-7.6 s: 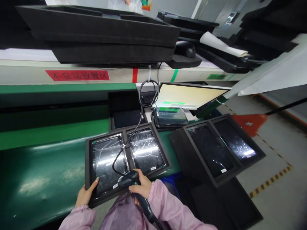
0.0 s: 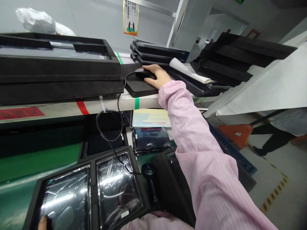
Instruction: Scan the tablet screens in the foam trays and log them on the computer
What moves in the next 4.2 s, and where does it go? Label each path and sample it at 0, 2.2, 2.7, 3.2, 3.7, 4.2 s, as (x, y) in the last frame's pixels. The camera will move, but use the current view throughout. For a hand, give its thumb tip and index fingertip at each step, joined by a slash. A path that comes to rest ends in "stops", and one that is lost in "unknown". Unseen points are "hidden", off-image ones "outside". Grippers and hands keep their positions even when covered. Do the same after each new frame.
black foam tray with two tablets: hidden hidden hidden (95, 201) (95, 201) (99, 207)

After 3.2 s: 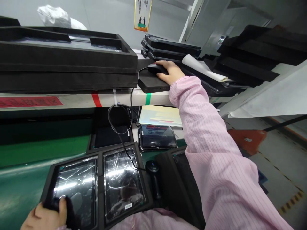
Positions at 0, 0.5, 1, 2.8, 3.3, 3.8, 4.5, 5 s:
black foam tray with two tablets: (101, 190) (101, 191) (104, 196) stops
left hand: (68, 200)/(49, 197) (108, 189)/(104, 193) (104, 201)/(107, 197) (107, 208)/(109, 203) stops

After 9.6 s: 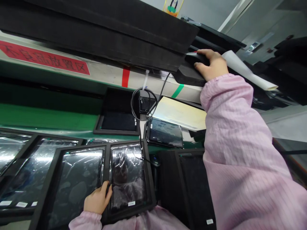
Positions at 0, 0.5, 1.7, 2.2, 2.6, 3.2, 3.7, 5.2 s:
right hand: (195, 66)/(198, 51) (195, 66)/(198, 51) (196, 67)/(196, 52) (196, 66)/(196, 50) (196, 66)/(196, 51) (195, 66)/(196, 50) (195, 66)/(195, 50) (192, 60)/(190, 49)

